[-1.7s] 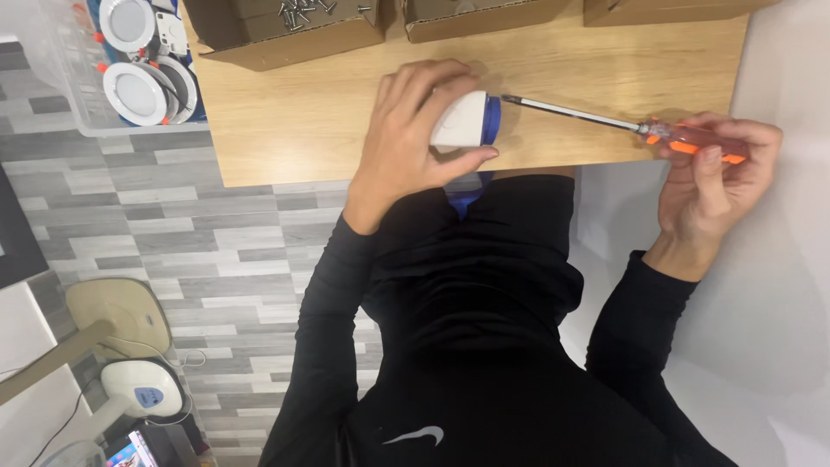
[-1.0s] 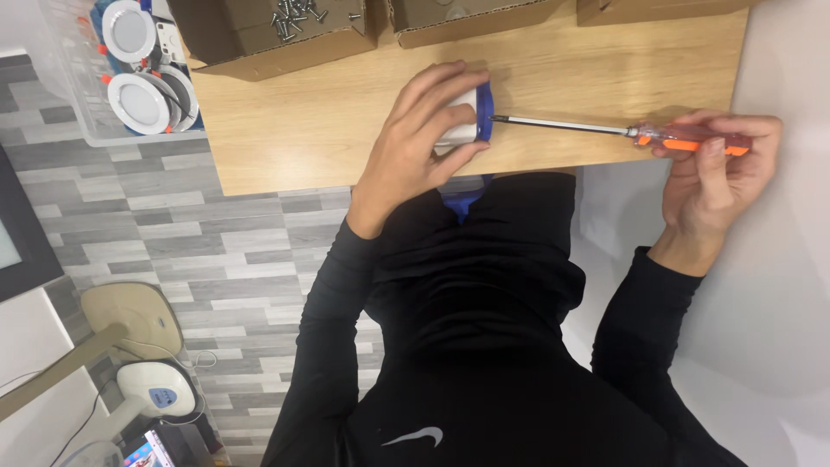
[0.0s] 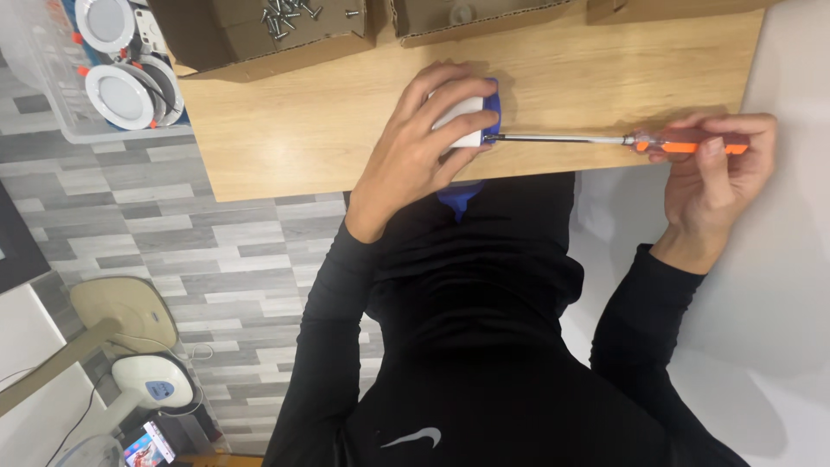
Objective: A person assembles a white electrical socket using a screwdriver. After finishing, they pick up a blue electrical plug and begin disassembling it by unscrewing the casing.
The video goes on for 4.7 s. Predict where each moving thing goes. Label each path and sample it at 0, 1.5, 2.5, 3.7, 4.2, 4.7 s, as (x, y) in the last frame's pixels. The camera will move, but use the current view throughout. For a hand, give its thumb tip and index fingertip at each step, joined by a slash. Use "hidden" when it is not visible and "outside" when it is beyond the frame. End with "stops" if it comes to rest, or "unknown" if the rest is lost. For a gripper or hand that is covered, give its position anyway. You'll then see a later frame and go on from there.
orange-handled screwdriver: (622, 140) (618, 145) (608, 139) (611, 152) (610, 154) (614, 149)
left hand: (495, 141)/(494, 120) (491, 135)/(499, 120) (495, 140)/(500, 121) (489, 145)/(493, 128) (474, 143)/(489, 129) (472, 141)/(490, 129)
right hand: (711, 134)/(712, 130) (711, 124)/(677, 152) (668, 140)/(679, 130) (672, 150)/(682, 140) (689, 134)/(674, 139) (655, 164)/(696, 142)

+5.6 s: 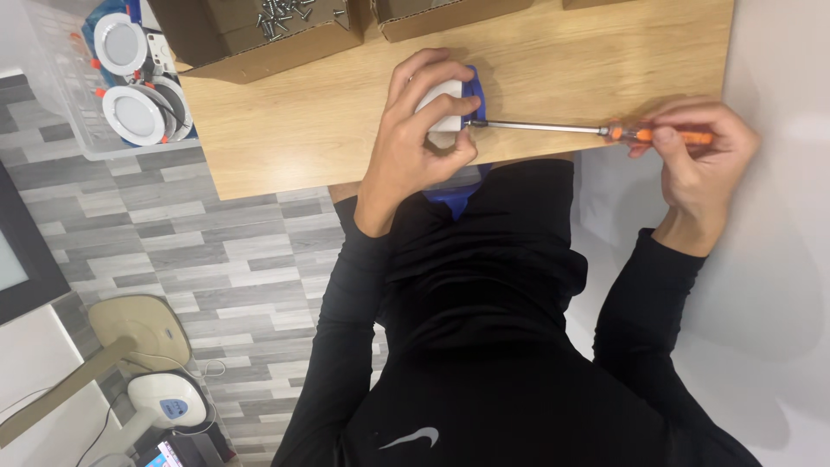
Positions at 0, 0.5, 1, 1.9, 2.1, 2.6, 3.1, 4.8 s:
orange-handled screwdriver: (600, 131) (612, 130) (619, 106) (585, 83) (583, 83) (590, 91) (590, 91) (576, 76)
blue socket with hinged lid: (473, 97) (470, 94) (477, 106) (479, 109) (484, 116) (497, 150) (532, 165) hidden
white socket housing: (442, 105) (443, 105) (441, 108) (457, 109) (458, 129) (492, 142) (526, 154) (463, 115)
small metal screw: (468, 122) (472, 114) (368, 49) hidden hidden hidden hidden hidden
left hand: (461, 125)/(474, 111) (477, 113)/(479, 103) (362, 60)/(355, 54) (484, 140)/(493, 86) (508, 143)/(494, 78) (521, 194)/(510, 126) (547, 218)/(544, 145) unknown
right hand: (655, 124)/(659, 122) (672, 141)/(686, 138) (667, 122)/(683, 123) (615, 107)/(630, 95) (614, 107)/(627, 97) (563, 139)/(577, 106) (549, 126)/(546, 110) (556, 67)/(549, 56)

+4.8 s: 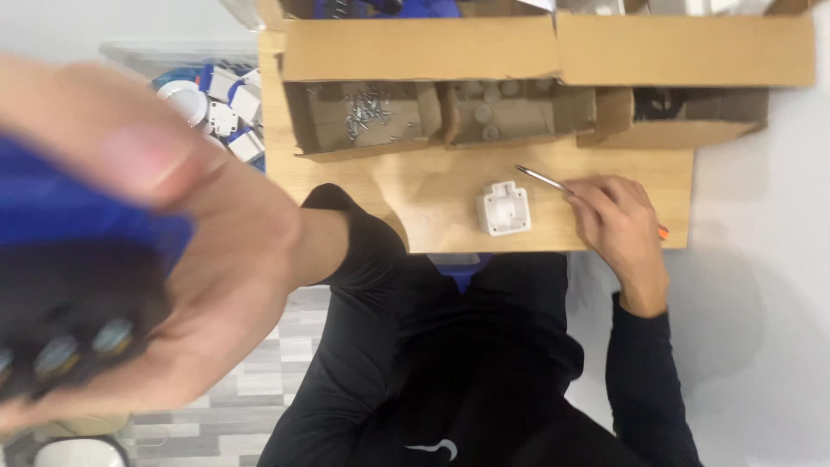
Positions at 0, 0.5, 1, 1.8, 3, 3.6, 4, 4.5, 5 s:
orange-handled screwdriver: (586, 200) (769, 122) (727, 53) (750, 33) (697, 25) (713, 40) (703, 39) (714, 45) (724, 51)
blue socket with hinged lid: hidden (221, 120) outside outside outside outside outside outside outside
right hand: (574, 193)/(569, 185) (747, 110)/(753, 96) outside/(691, 34) outside/(704, 24) outside/(666, 12) outside/(662, 35) outside/(646, 30) outside/(653, 35) (770, 2)/(660, 42)

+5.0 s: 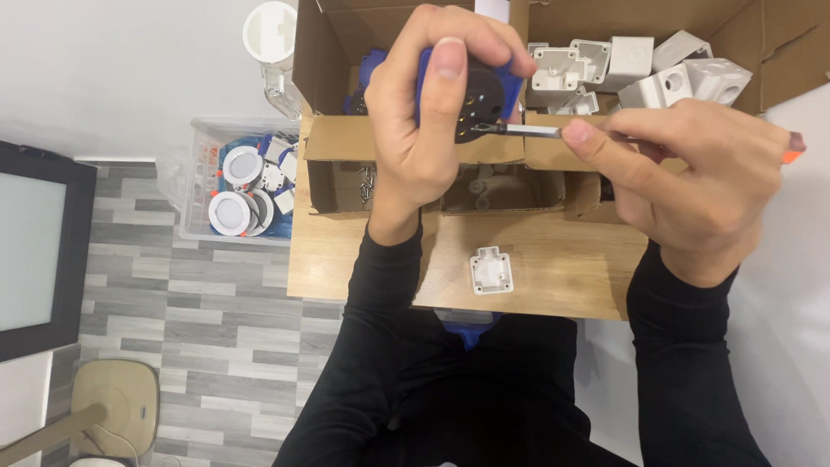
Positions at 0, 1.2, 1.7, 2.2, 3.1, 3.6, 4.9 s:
orange-handled screwdriver: (635, 137) hidden hidden (695, 84) (698, 128) (687, 184) (740, 120)
blue socket with hinged lid: (471, 95) (450, 95) (464, 76) (479, 55) (577, 89) (594, 103) (576, 111)
left hand: (452, 50)/(499, 61) (426, 59)/(449, 62) unknown
right hand: (654, 104)/(568, 131) (699, 101)/(698, 112) (721, 161)/(721, 170) (680, 69)/(671, 56) (613, 121)/(670, 48) (579, 164)/(666, 87) (731, 91)/(600, 74)

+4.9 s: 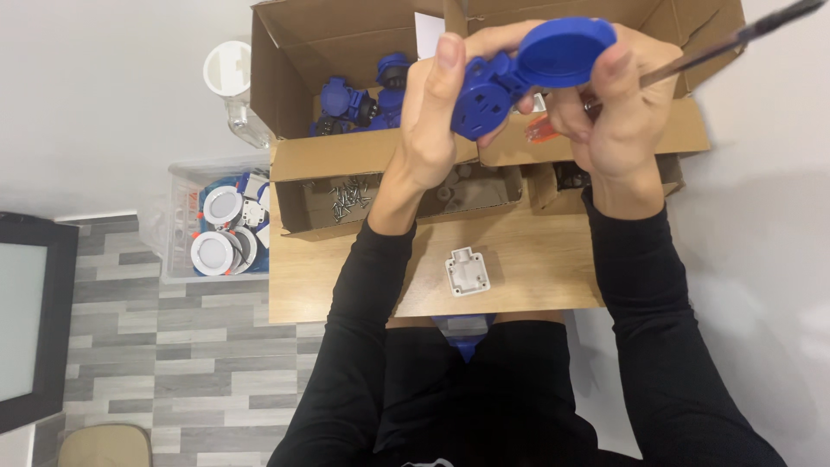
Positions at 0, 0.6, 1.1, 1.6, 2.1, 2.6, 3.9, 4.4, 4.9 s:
orange-handled screwdriver: (642, 82) (635, 121) (593, 178) (585, 183) (587, 190) (603, 181) (632, 187) (594, 172) (497, 253)
blue socket with hinged lid: (499, 93) (496, 109) (492, 122) (491, 129) (503, 120) (491, 105) (532, 104) (477, 107) hidden
left hand: (448, 39)/(544, 28) (442, 62)/(549, 30) (439, 97)/(531, 33) (458, 126)/(530, 31) (473, 140)/(506, 33) (514, 144)/(466, 56) (529, 136)/(505, 78) (497, 123)/(475, 111) unknown
right hand: (621, 53)/(522, 63) (605, 109)/(545, 104) (506, 176)/(529, 89) (486, 173)/(522, 101) (499, 145)/(530, 102) (556, 144)/(580, 52) (563, 122)/(603, 77) (519, 107)/(556, 76) (484, 296)/(451, 256)

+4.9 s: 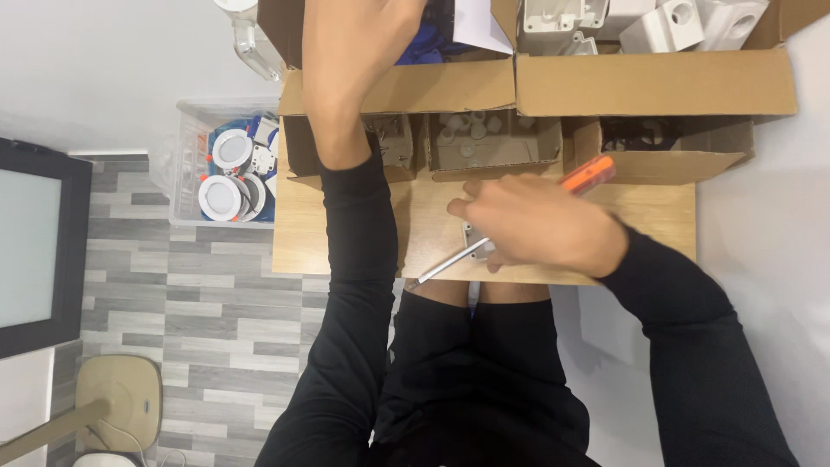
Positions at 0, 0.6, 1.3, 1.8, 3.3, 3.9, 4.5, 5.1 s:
orange-handled screwdriver: (519, 221) (536, 204) (670, 155) (708, 168) (725, 158) (722, 158) (719, 159) (679, 170)
white socket housing: (480, 237) (491, 215) (585, 81) (612, 61) (625, 36) (629, 37) (628, 35) (606, 9)
right hand: (499, 266)/(468, 220) (493, 252)/(478, 195) (578, 107)/(621, 25) (582, 111)/(691, 36) (621, 88)/outside (622, 85)/outside (619, 89)/(766, 13) (689, 79)/(614, 110)

